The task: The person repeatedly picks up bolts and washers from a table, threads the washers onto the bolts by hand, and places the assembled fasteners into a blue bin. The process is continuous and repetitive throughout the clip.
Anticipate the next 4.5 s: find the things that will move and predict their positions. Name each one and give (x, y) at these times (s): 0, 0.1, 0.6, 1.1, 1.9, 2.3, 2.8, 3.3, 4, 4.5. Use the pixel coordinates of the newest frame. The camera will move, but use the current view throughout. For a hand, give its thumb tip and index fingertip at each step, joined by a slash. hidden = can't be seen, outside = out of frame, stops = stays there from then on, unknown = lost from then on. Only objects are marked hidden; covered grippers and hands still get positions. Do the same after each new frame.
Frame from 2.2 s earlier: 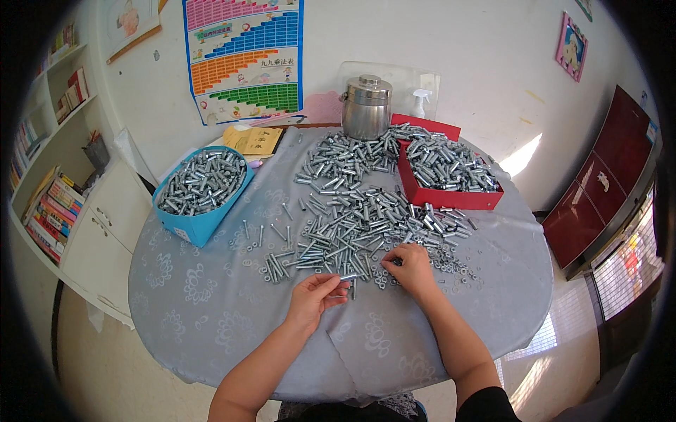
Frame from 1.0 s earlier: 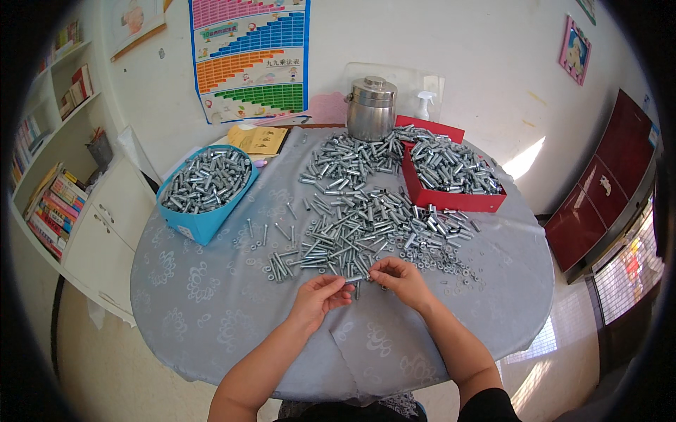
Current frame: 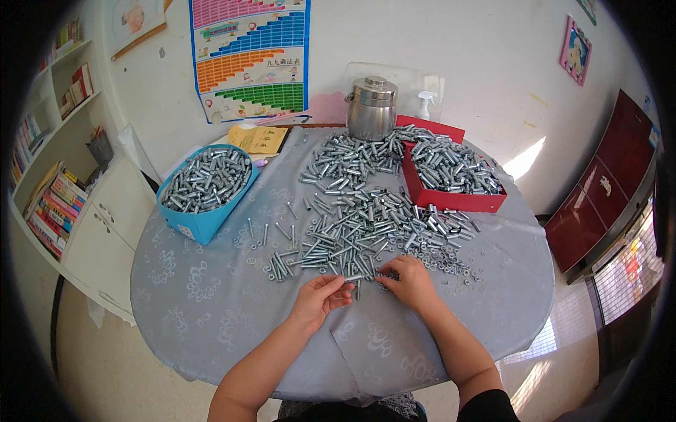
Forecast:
silver bolt with sleeve: (351, 278) (351, 278) (352, 279) (352, 279) (348, 274) (349, 275) (259, 218) hidden hidden hidden
small hex nut: (378, 276) (378, 276) (370, 276) (365, 277) (362, 272) (362, 273) hidden hidden hidden hidden
silver bolt: hidden hidden hidden hidden hidden hidden hidden hidden (299, 243) (342, 273)
silver metal sleeve: hidden hidden hidden hidden hidden hidden hidden hidden (443, 227) (413, 243)
right hand: (381, 279)/(386, 272) (381, 279)/(386, 272) (376, 276)/(373, 270) (371, 278)/(369, 272) (375, 271)/(370, 287) (376, 269)/(365, 280) (377, 267)/(368, 280) (380, 264)/(370, 275) (442, 231)/(442, 223) (408, 247)/(414, 239)

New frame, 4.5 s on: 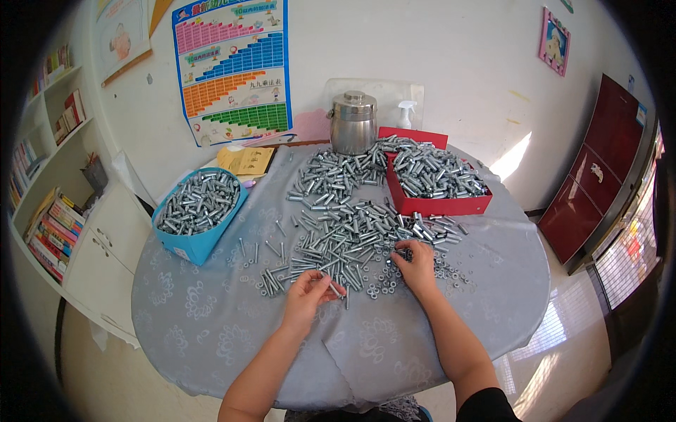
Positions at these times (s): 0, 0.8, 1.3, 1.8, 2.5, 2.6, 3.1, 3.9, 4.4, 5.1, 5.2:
silver bolt: (331, 285) (331, 296) (330, 305) (331, 301) (332, 296) (332, 296) (333, 296) (342, 302) (339, 302) (343, 298) (344, 297)
silver metal sleeve: (400, 251) (349, 295) (338, 301) hidden hidden hidden hidden hidden hidden hidden hidden
flat metal washer: hidden hidden hidden hidden (398, 276) (400, 278) (403, 287) (354, 299) (347, 297) (347, 295) hidden
left hand: (325, 276)/(329, 277) (341, 294)/(341, 288) (346, 302)/(343, 299) (347, 303)/(349, 305) (329, 288)/(332, 295) (329, 288)/(332, 295) (330, 289)/(333, 296) (337, 293)/(343, 299) stops
right hand: (395, 256)/(401, 247) (354, 301)/(345, 283) (352, 307)/(340, 294) (348, 312)/(338, 293) (404, 282)/(399, 275) (403, 282)/(401, 276) (406, 290)/(405, 281) (357, 298)/(356, 293) (353, 297)/(351, 292) (352, 301)/(346, 288) (358, 293)/(354, 281)

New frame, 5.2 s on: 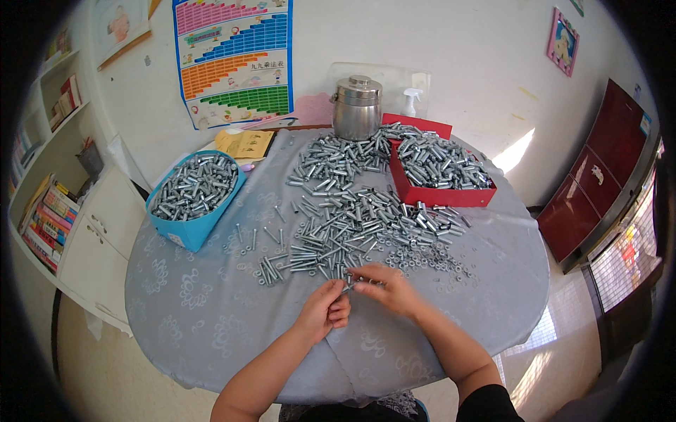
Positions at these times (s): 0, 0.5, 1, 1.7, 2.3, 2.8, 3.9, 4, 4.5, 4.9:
silver bolt: (345, 288) (343, 289) (342, 290) (348, 293) (345, 292) (343, 294) (341, 287) (342, 287) (336, 284) (289, 259)
small spring washer: hidden (401, 272) (387, 274) (357, 288) hidden hidden hidden hidden hidden hidden
small hex nut: hidden hidden hidden hidden (375, 286) (365, 284) (352, 284) (351, 283) (347, 281) hidden
left hand: (338, 281)/(344, 289) (338, 281)/(339, 291) (339, 282)/(339, 292) (345, 286)/(346, 295) (342, 284)/(342, 295) (340, 283)/(341, 293) (337, 280)/(339, 290) (335, 279)/(338, 289) (329, 275)/(332, 287) (282, 250)/(286, 257)
right hand: (360, 284)/(355, 271) (403, 274)/(405, 269) (389, 278)/(391, 274) (363, 290)/(359, 285) (381, 288)/(386, 280) (369, 290)/(368, 277) (363, 279)/(358, 289) (363, 278)/(356, 287) stops

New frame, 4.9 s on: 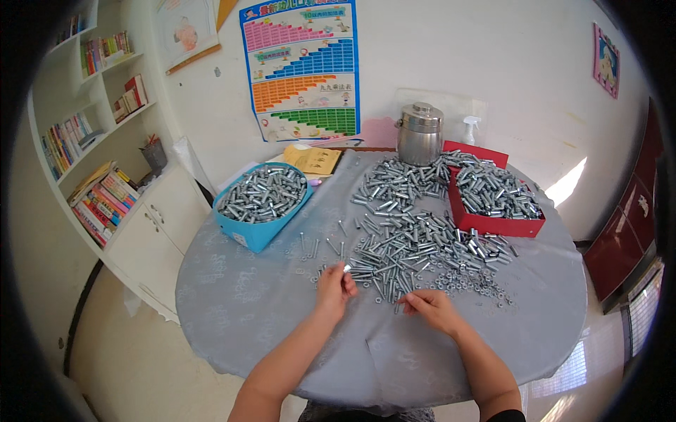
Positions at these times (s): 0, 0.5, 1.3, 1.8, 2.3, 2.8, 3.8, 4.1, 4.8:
silver bolt: (345, 270) (287, 210) hidden hidden hidden hidden hidden hidden hidden
silver bolt: hidden hidden (357, 278) (382, 294) (381, 298) (385, 299) (375, 294) (376, 295) (382, 301)
silver metal sleeve: hidden hidden (467, 257) (445, 262) (453, 264) (415, 288) (378, 293) (379, 294) hidden
left hand: (340, 261)/(343, 268) (293, 211)/(289, 205) (356, 283)/(352, 281) (385, 295)/(383, 296) (382, 300)/(382, 301) (383, 300)/(382, 302) (367, 287)/(375, 293) (367, 289)/(377, 295) (373, 293)/(383, 301)
right hand: (408, 296)/(400, 302) (417, 287)/(409, 289) (465, 263)/(468, 251) (444, 269)/(443, 261) (458, 269)/(455, 260) (423, 294)/(421, 284) (396, 306)/(401, 294) (401, 304)/(403, 297) (397, 304)/(393, 295)

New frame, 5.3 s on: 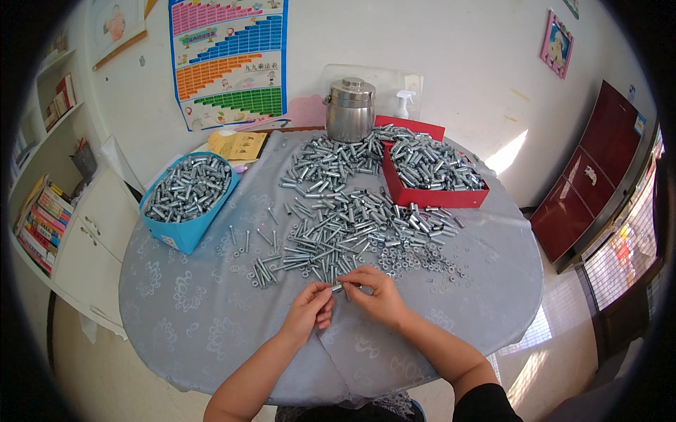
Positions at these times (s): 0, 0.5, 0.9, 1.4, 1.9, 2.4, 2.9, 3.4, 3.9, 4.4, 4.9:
small spring washer: hidden hidden (384, 262) (382, 267) (347, 285) hidden hidden hidden hidden hidden hidden
small hex nut: hidden hidden hidden hidden hidden hidden (365, 282) (364, 283) (347, 286) (344, 286) (348, 292)
left hand: (324, 287)/(330, 293) (321, 286)/(325, 291) (320, 286)/(324, 290) (322, 285)/(325, 292) (327, 289)/(332, 296) (329, 290)/(338, 301) (322, 286)/(335, 296) (318, 284)/(332, 294) (326, 288)/(336, 301) (325, 288)/(334, 301) (331, 292)/(336, 306)
right hand: (349, 287)/(343, 275) (391, 269)/(390, 262) (389, 264)/(386, 259) (387, 269)/(386, 263) (355, 287)/(351, 282) (360, 277)/(356, 274) (369, 286)/(368, 278) (367, 287)/(367, 278) (351, 291)/(348, 280) (348, 289)/(350, 284) (351, 288)/(351, 292)

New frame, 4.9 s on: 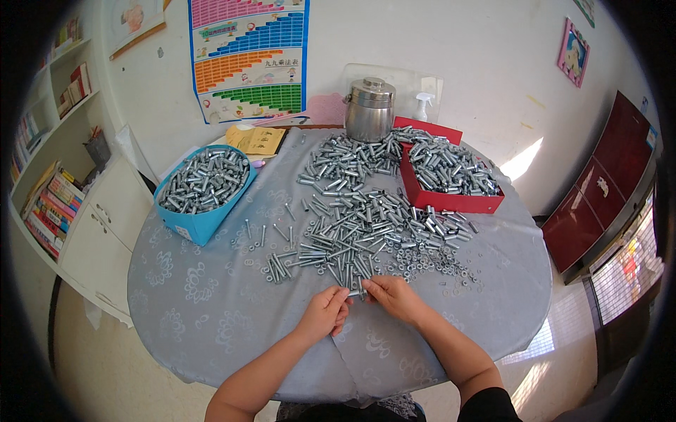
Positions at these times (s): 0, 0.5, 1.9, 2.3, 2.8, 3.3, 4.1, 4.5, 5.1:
silver bolt: (354, 293) (346, 285) (219, 190) hidden hidden hidden hidden hidden hidden
handful of silver bolts: hidden hidden hidden (322, 245) (322, 245) (319, 239) (322, 237) (341, 277) (344, 290)
left hand: (346, 290)/(350, 304) (335, 281)/(342, 296) (224, 187)/(226, 188) (288, 239)/(288, 233) (327, 258)/(331, 244) (321, 246)/(326, 235) (325, 243)/(324, 235) (345, 282)/(342, 271) (351, 296)/(349, 285)
right hand: (366, 287)/(366, 291) (370, 282)/(362, 287) (370, 284)/(373, 278) (366, 287)/(369, 280) (363, 286)/(366, 277) (360, 290)/(362, 280) (365, 283)/(365, 272) (370, 280)/(369, 269) (367, 287)/(360, 264)

